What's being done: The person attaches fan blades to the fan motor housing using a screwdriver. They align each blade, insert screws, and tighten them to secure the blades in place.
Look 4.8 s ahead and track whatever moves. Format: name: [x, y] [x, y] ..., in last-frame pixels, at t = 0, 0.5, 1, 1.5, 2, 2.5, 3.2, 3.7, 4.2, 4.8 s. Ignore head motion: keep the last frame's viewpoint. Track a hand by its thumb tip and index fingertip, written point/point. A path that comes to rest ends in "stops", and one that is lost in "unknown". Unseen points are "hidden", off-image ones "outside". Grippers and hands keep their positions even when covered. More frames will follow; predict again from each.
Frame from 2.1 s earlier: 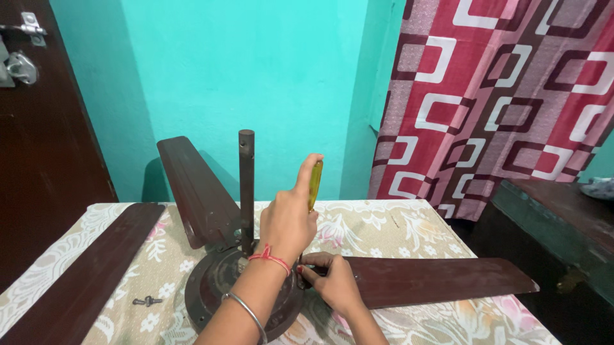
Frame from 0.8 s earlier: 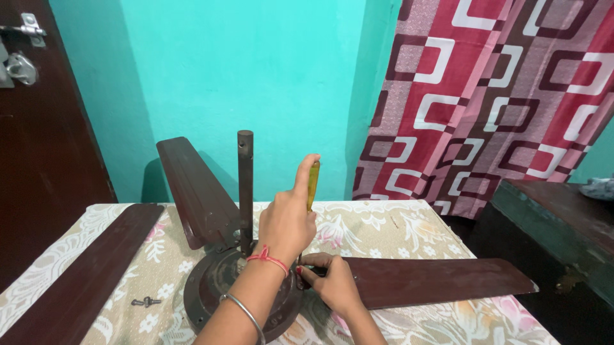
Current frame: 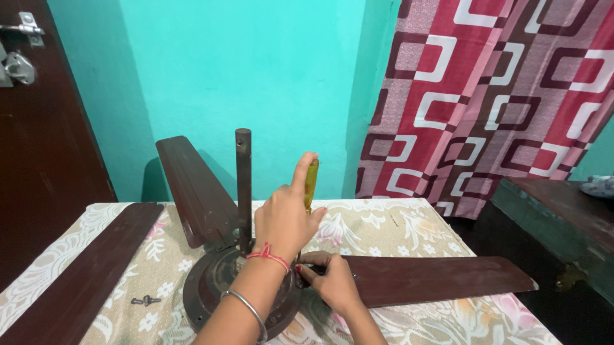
dark brown fan blade: [423, 279] [423, 279] [423, 279] [422, 279] [422, 278] [422, 278] [423, 278] [422, 279] [421, 279] [409, 278]
left hand: [321, 213]/[310, 151] [307, 213]/[313, 151] [311, 213]/[315, 151] [313, 213]/[313, 151] [316, 213]/[314, 152] [311, 212]/[309, 149] stops
right hand: [301, 269]/[298, 261] [299, 269]/[297, 263] [300, 268]/[297, 262] [300, 269]/[298, 262] [299, 269]/[297, 262] [299, 268]/[296, 263] [299, 268]/[296, 261] [299, 268]/[297, 262] [298, 267]/[297, 263] [375, 272]/[419, 260]

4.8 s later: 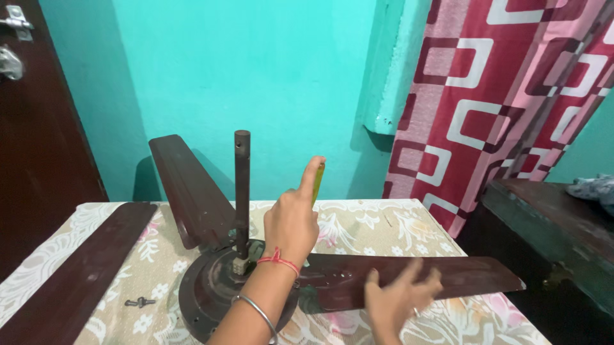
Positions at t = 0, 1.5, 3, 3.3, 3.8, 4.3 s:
left hand: [311, 214]/[319, 156] [316, 215]/[324, 156] [318, 216]/[325, 155] [311, 215]/[305, 155] [312, 216]/[307, 155] [325, 217]/[318, 157]
right hand: [374, 275]/[417, 262] [378, 278]/[376, 272] stops

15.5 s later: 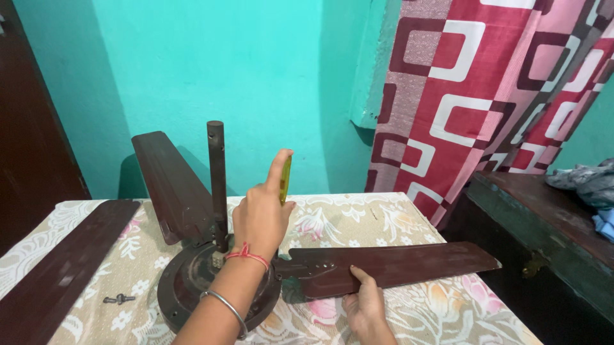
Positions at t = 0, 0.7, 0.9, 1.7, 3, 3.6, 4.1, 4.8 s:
dark brown fan blade: [389, 266] [389, 267] [390, 269] [406, 258] stops
left hand: [293, 206]/[285, 149] [291, 209]/[286, 148] [286, 208]/[282, 147] [284, 209]/[282, 149] [276, 210]/[268, 149] [280, 209]/[271, 148] [285, 207]/[276, 147] [284, 208]/[282, 147]
right hand: [354, 267]/[352, 266] [355, 267]/[354, 265] [356, 268]/[355, 265] [367, 262]/[373, 256] stops

